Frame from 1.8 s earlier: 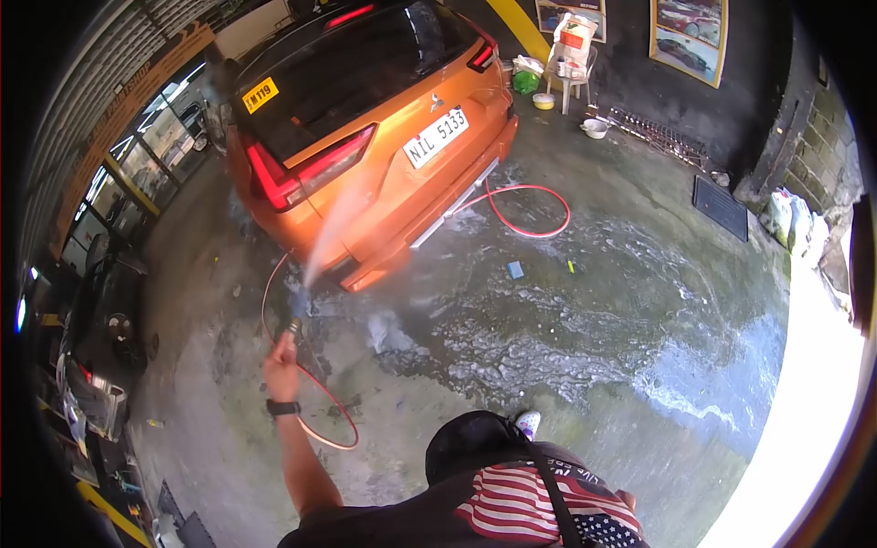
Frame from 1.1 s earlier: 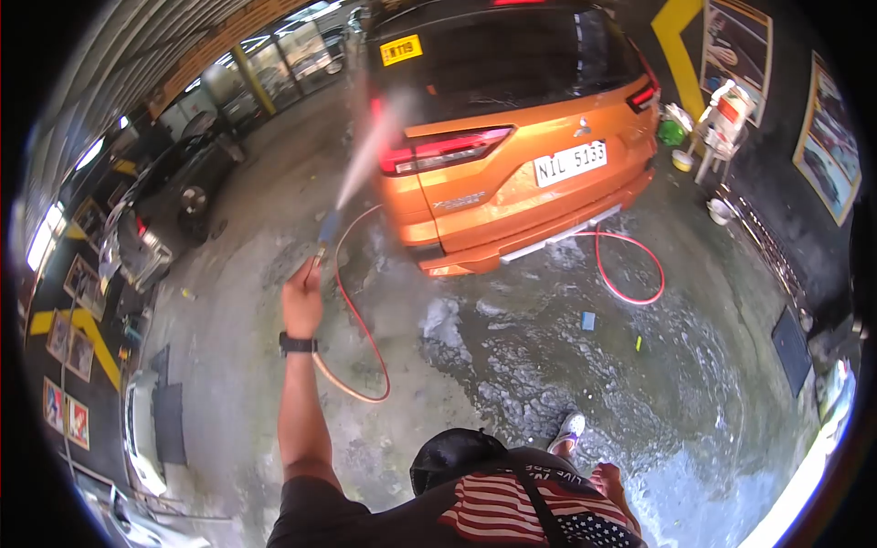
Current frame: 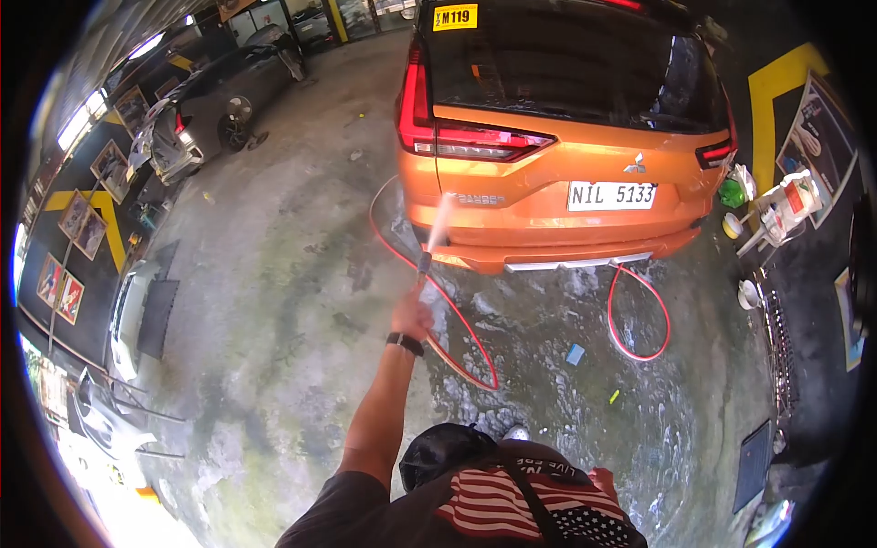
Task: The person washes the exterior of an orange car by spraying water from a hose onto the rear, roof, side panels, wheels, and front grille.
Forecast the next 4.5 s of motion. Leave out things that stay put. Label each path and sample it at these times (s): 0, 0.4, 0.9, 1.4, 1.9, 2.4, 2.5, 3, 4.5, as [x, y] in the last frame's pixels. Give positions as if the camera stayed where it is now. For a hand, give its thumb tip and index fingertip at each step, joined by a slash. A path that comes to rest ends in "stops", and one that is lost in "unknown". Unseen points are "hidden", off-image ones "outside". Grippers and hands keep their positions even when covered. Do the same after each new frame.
red hose with spray nozzle: [425, 263] [419, 302] [496, 316] [606, 333] [688, 336] [727, 315] [722, 315] [731, 311] [680, 317]
left hand: [415, 286]/[420, 289] [411, 319]/[410, 312] [482, 337]/[489, 323] [590, 354]/[595, 341] [677, 357]/[680, 345] [723, 330]/[719, 324] [721, 329]/[716, 324] [730, 329]/[729, 319] [692, 335]/[683, 331]
right hand: [593, 468]/[592, 471] [574, 495]/[573, 498] [558, 528]/[554, 530] outside outside [686, 540]/[683, 541] [704, 527]/[701, 528] [767, 474]/[763, 477] [768, 375]/[766, 378]

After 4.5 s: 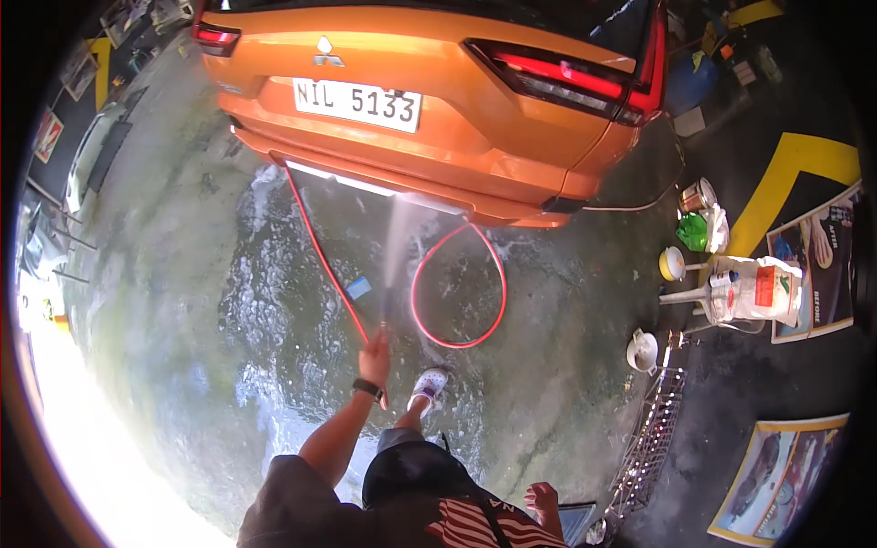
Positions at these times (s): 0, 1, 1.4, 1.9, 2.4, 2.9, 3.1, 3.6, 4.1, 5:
red hose with spray nozzle: [385, 304] outside outside hidden [93, 303] [68, 262] [94, 283] [54, 229] [40, 211] hidden
left hand: [387, 339]/[381, 325] outside outside [131, 515]/[105, 480] [113, 376]/[114, 360] [81, 338]/[80, 319] [74, 347]/[78, 327] [42, 309]/[48, 295] unknown
right hand: [533, 486]/[531, 486] outside [313, 522]/[306, 516] [72, 399]/[59, 383] [451, 509]/[449, 511] [450, 515]/[447, 512] [464, 511]/[462, 506] [453, 528]/[452, 525] [449, 531]/[449, 528] [456, 533]/[458, 529]

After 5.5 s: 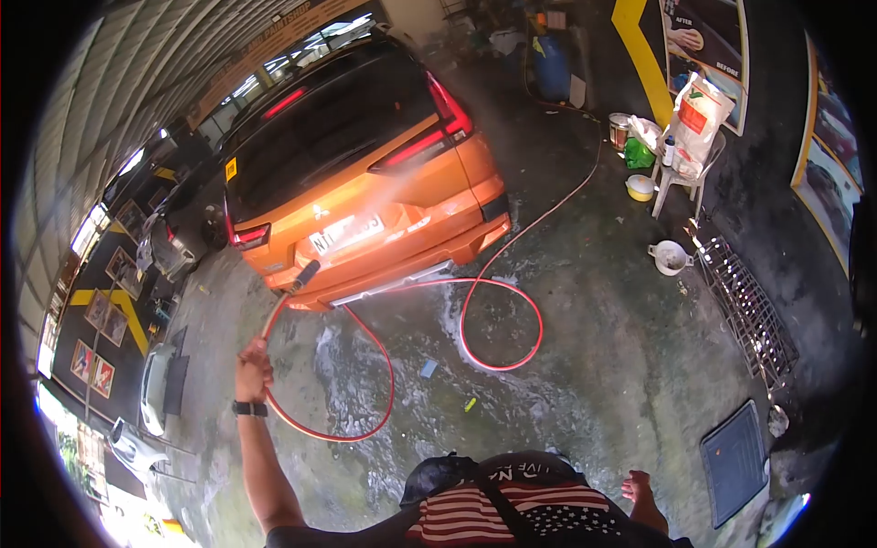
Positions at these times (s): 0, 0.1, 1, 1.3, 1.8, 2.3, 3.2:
red hose with spray nozzle: [306, 274] [331, 292] [398, 351] [480, 310] [515, 212] [593, 176] [682, 158]
left hand: [260, 341]/[267, 338] [293, 362]/[298, 358] [397, 407]/[400, 402] [474, 361]/[473, 357] [528, 271]/[519, 267] [628, 225]/[612, 223] [679, 257]/[672, 257]
right hand: [629, 473]/[628, 473] [635, 466]/[634, 467] [649, 463]/[653, 460] [669, 437]/[671, 437] [719, 372]/[717, 373] [711, 275]/[711, 272] [697, 163]/[693, 166]

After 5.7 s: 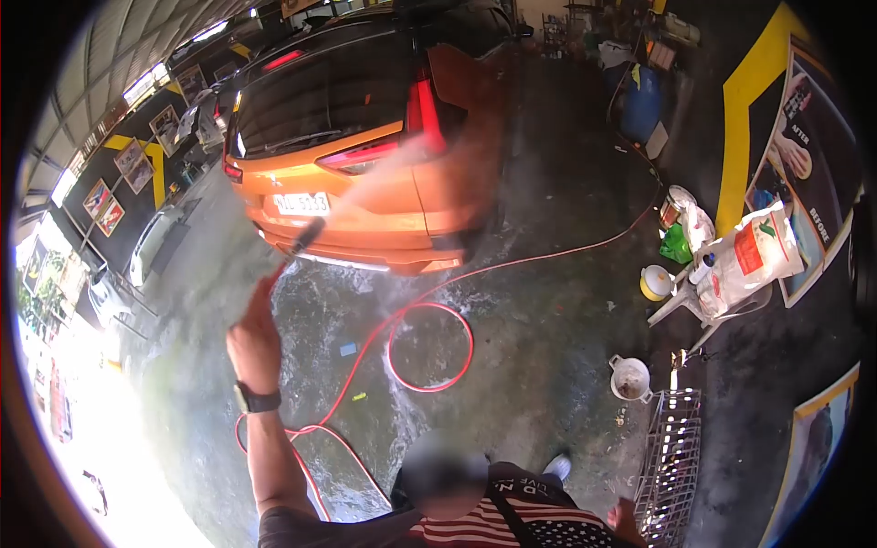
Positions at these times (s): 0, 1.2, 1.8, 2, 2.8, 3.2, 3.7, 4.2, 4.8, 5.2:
red hose with spray nozzle: [308, 234] [498, 36] outside outside outside outside [539, 6] [541, 22] [550, 229] [538, 126]
left hand: [261, 303]/[264, 279] [495, 52]/[486, 42] outside outside outside outside outside [561, 22]/[547, 24] [577, 237]/[568, 247] [592, 137]/[574, 141]
right hand: [620, 500]/[615, 503] [667, 344]/[664, 348] [664, 279]/[662, 285] [654, 269]/[652, 275] [646, 199]/[647, 204] [637, 212]/[639, 218] [648, 215]/[649, 221] [647, 220]/[648, 226] [623, 124]/[613, 124] [667, 57]/[683, 56]

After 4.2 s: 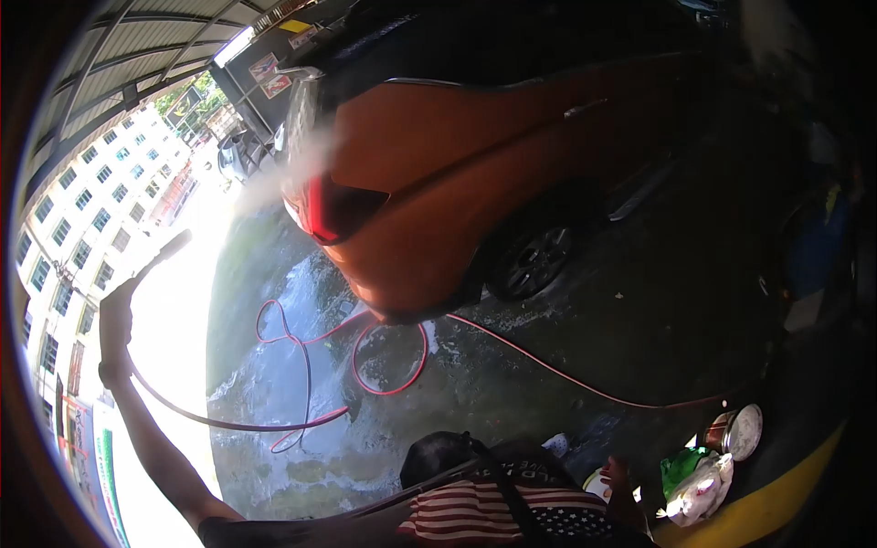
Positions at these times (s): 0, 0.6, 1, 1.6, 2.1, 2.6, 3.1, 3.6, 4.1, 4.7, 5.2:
red hose with spray nozzle: [174, 245] [284, 397] [232, 338] [331, 376] [285, 309] [372, 355] [358, 242] [450, 127] outside outside outside
left hand: [158, 271]/[164, 264] [250, 419]/[254, 417] [204, 391]/[206, 379] [295, 402]/[299, 397] [256, 365]/[258, 351] [337, 382]/[338, 374] [314, 304]/[317, 288] [400, 206]/[415, 169] outside outside outside
right hand: [609, 457]/[605, 462] [499, 400]/[495, 379] outside outside/[319, 543] [589, 474]/[583, 481] [577, 494]/[574, 496] [604, 478]/[599, 481] [680, 447]/[674, 450] [700, 441]/[698, 445] [721, 401]/[720, 403] [750, 323]/[748, 323]

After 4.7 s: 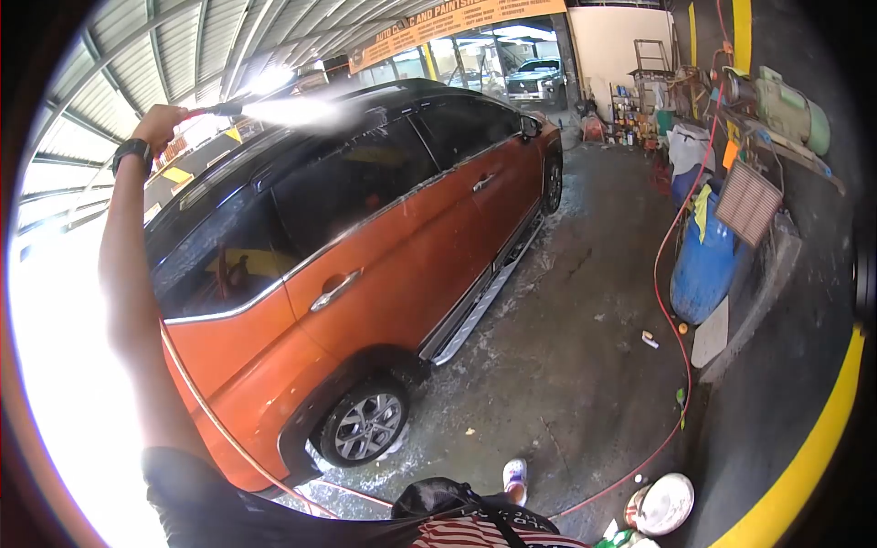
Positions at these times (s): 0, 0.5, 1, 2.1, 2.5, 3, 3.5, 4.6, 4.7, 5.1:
red hose with spray nozzle: [226, 108] [339, 66] [298, 141] [341, 209] [254, 227] [219, 270] [277, 223] [314, 301] [343, 318] [397, 307]
left hand: [183, 108]/[180, 125] [315, 57]/[307, 64] [284, 154]/[284, 166] [328, 233]/[334, 237] [241, 253]/[243, 254] [206, 307]/[210, 312] [252, 245]/[251, 245] [345, 338]/[344, 345] [350, 345]/[350, 354] [390, 334]/[382, 337]
right hand: [583, 523]/[581, 527] [604, 432]/[601, 434] [619, 392]/[618, 397] [628, 369]/[629, 375] [606, 377]/[606, 380] [595, 372]/[597, 376] [604, 385]/[605, 390] [624, 353]/[628, 354] [623, 345]/[626, 347] [633, 352]/[635, 356]

